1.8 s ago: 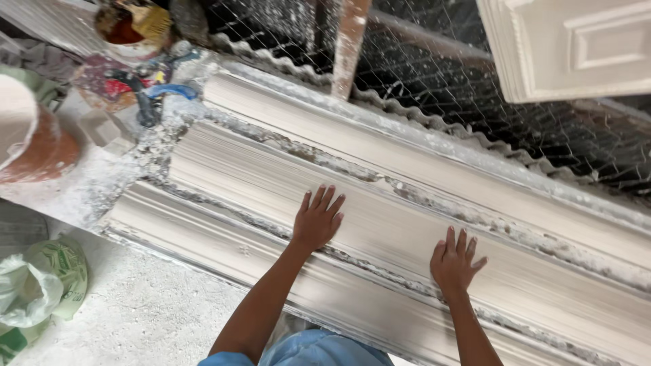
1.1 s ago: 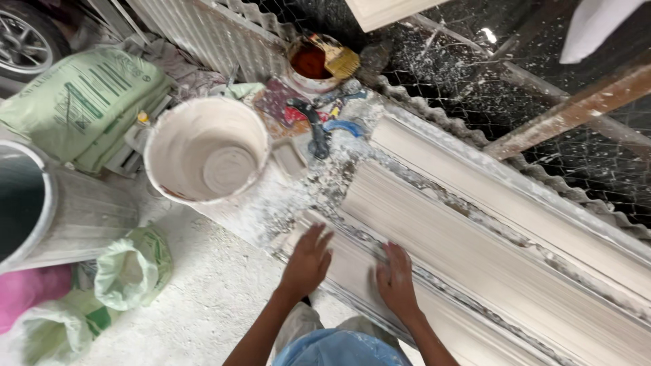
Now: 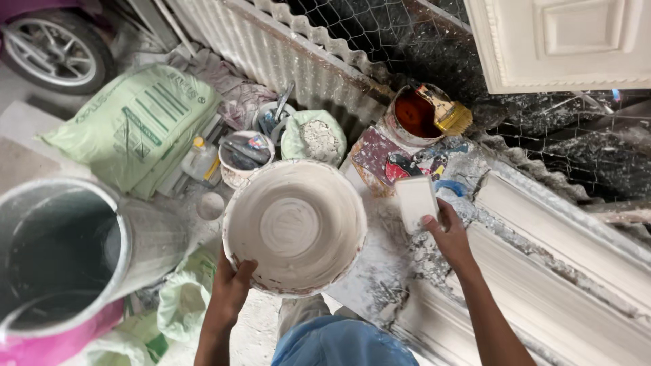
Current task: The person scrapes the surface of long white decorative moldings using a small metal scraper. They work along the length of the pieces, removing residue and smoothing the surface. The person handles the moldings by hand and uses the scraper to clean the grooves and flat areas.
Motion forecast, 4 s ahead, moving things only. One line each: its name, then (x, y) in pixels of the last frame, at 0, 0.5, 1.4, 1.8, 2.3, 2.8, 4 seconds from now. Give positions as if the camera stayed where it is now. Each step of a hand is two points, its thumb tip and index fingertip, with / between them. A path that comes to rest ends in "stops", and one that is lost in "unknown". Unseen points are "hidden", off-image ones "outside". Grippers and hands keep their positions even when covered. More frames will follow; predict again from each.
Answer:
plaster-coated bucket: (294, 228) (290, 174) (318, 139) (316, 134) stops
small rectangular plastic tub: (417, 203) (321, 145) stops
small narrow metal scraper: (439, 167) (439, 167) (439, 167) (439, 167) (439, 167) (439, 167) (344, 226)
wide black-handled putty knife: (392, 163) (392, 163) (392, 163) (396, 162) (387, 155) (379, 148) (379, 148)
left hand: (252, 260)/(240, 232) (258, 192)/(247, 172) (310, 150)/(293, 142) (420, 174)/(426, 163) (382, 153)/(387, 138) (431, 203)/(427, 179) (344, 238)/(353, 224)
right hand: (420, 215)/(431, 198) (292, 202)/(310, 174) (425, 294)/(434, 285) (421, 278)/(427, 270) (417, 274)/(418, 266) (421, 284)/(424, 269) (440, 201)/(445, 190)

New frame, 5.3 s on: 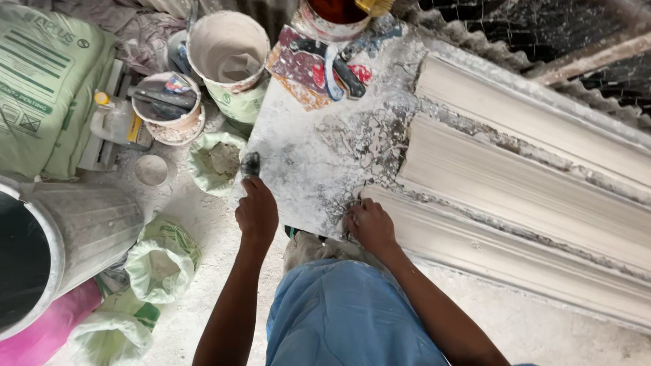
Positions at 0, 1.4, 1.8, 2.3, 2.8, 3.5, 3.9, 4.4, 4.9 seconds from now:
small narrow metal scraper: (250, 171) (341, 217) (343, 208) (345, 217) (345, 218) (346, 216) (346, 215) (352, 204) (345, 211)
left hand: (262, 192)/(245, 176) (337, 246)/(332, 232) (340, 225)/(337, 218) (337, 236)/(336, 221) (339, 240)/(339, 226) (337, 236)/(335, 222) (339, 239)/(338, 226) (349, 224)/(347, 209) (342, 229)/(341, 218)
right hand: (347, 220)/(351, 210) (356, 205)/(345, 198) (352, 197)/(346, 196) (366, 197)/(365, 203) (372, 197)/(376, 197) (376, 205)/(375, 193) (378, 207)/(378, 199) (378, 206)/(375, 199) (372, 206)/(372, 199)

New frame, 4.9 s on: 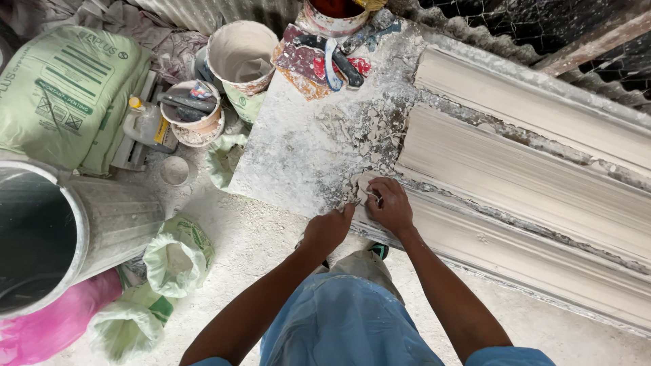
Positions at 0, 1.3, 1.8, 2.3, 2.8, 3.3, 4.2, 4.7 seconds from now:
small narrow metal scraper: (347, 203) (344, 204) (344, 207) (350, 201) (346, 192) (335, 182) (370, 170) (384, 182)
left hand: (344, 221)/(343, 210) (340, 218)/(340, 207) (338, 222)/(339, 208) (352, 219)/(347, 212) (339, 208)/(337, 196) (335, 199)/(327, 186) (376, 190)/(367, 177) (381, 197)/(380, 182)
right hand: (373, 196)/(373, 189) (366, 190)/(370, 191) (369, 202)/(373, 206) (368, 207)/(369, 207) (369, 207)/(374, 208) (368, 212)/(372, 208) (414, 207)/(408, 192) (395, 182)/(412, 142)

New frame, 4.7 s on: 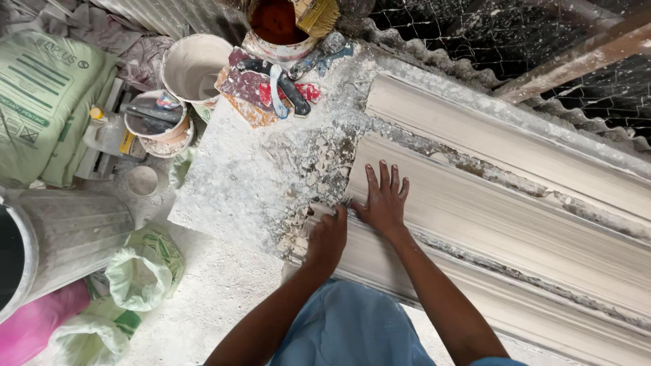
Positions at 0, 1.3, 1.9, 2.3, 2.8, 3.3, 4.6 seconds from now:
small narrow metal scraper: (339, 206) (342, 201) (338, 210) (345, 198) (341, 196) (345, 195) (341, 191)
left hand: (336, 221)/(335, 206) (338, 214)/(337, 203) (333, 224)/(332, 211) (344, 209)/(342, 205) (337, 209)/(337, 198) (341, 210)/(338, 200) (338, 208)/(338, 189)
right hand: (352, 206)/(369, 166) (353, 198)/(371, 164) (351, 207)/(369, 175) (352, 201)/(371, 169) (353, 195)/(372, 165) (353, 195)/(371, 167) (350, 189)/(372, 156)

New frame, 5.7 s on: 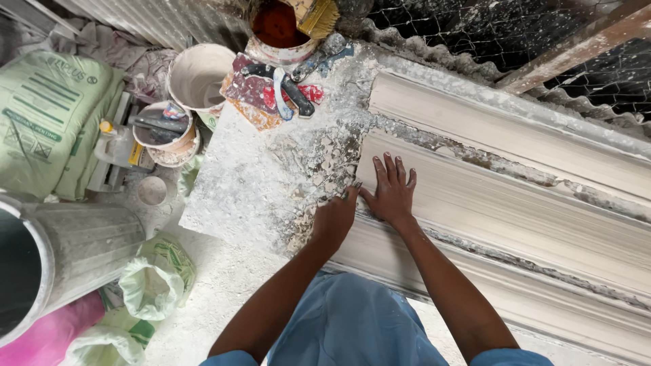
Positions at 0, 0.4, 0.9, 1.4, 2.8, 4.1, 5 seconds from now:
small narrow metal scraper: (351, 189) (352, 193) (354, 184) (352, 192) (324, 194) (353, 189) (354, 179)
left hand: (347, 204)/(346, 189) (346, 208)/(345, 196) (351, 199)/(352, 184) (349, 206)/(347, 192) (327, 208)/(320, 196) (344, 202)/(344, 191) (346, 195)/(345, 182)
right hand: (359, 190)/(376, 156) (359, 194)/(376, 162) (358, 190)/(376, 156) (360, 194)/(376, 161) (347, 183)/(354, 176) (370, 173)/(376, 172) (370, 162)/(374, 162)

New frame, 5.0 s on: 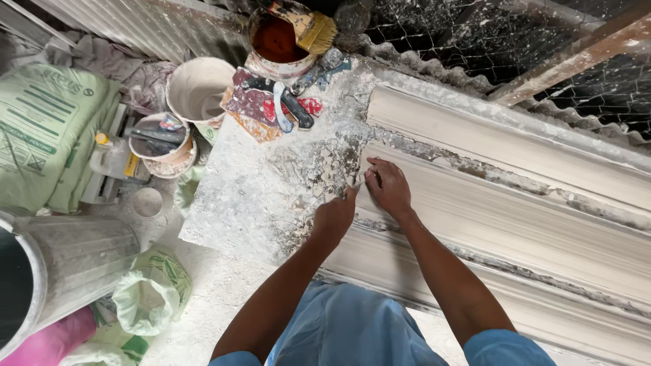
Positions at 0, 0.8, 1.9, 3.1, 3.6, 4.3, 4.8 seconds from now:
small narrow metal scraper: (352, 189) (353, 185) (351, 196) (356, 192) (343, 201) (342, 197) (349, 188)
left hand: (344, 205)/(343, 192) (350, 200)/(348, 195) (347, 212)/(344, 202) (355, 211)/(352, 203) (344, 205)/(338, 199) (333, 208)/(335, 193) (347, 204)/(343, 195)
right hand: (368, 173)/(372, 173) (365, 175)/(368, 175) (365, 180)/(365, 171) (365, 178)/(367, 179) (363, 180)/(367, 180) (365, 199)/(366, 198) (363, 197)/(364, 192)

